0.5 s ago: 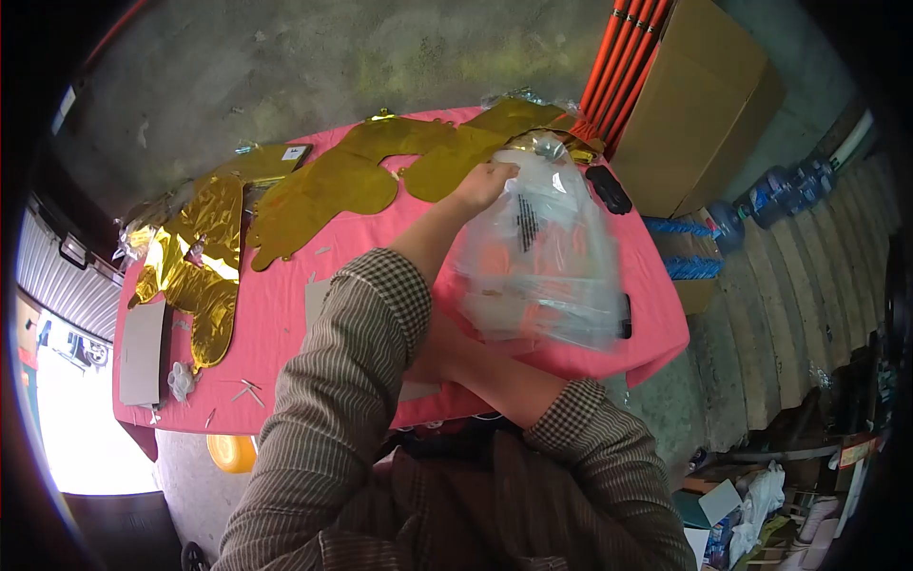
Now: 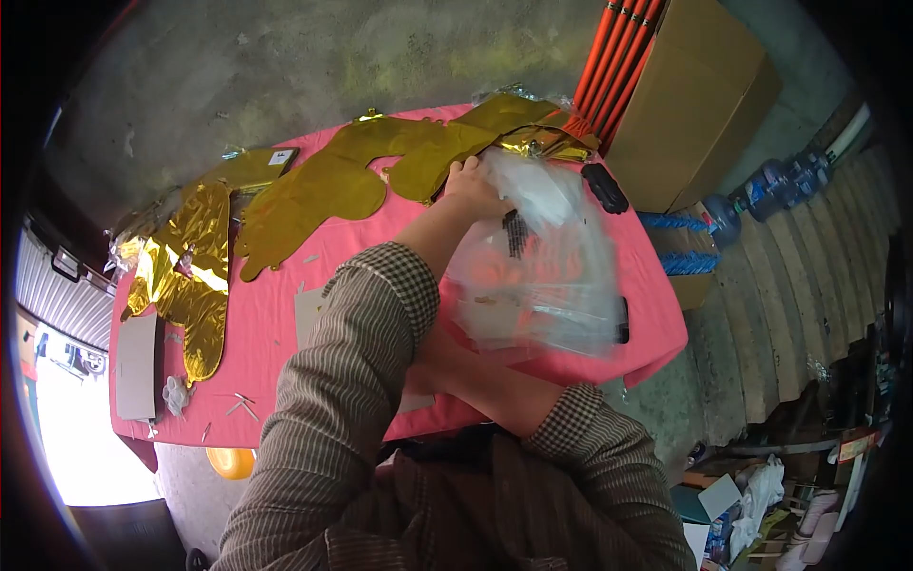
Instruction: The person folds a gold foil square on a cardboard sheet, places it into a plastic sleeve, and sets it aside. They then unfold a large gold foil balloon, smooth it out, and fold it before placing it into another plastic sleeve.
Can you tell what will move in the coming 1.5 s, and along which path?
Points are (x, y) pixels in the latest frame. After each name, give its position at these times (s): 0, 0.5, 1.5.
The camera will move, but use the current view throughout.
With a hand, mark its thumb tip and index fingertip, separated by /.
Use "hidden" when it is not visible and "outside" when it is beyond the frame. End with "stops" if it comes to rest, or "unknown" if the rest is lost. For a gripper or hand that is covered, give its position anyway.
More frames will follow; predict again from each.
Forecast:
clear plastic sleeves with black print: (534, 257) (533, 259) (550, 280)
left hand: (510, 207)/(493, 186) (517, 210)/(498, 175) (524, 234)/(509, 200)

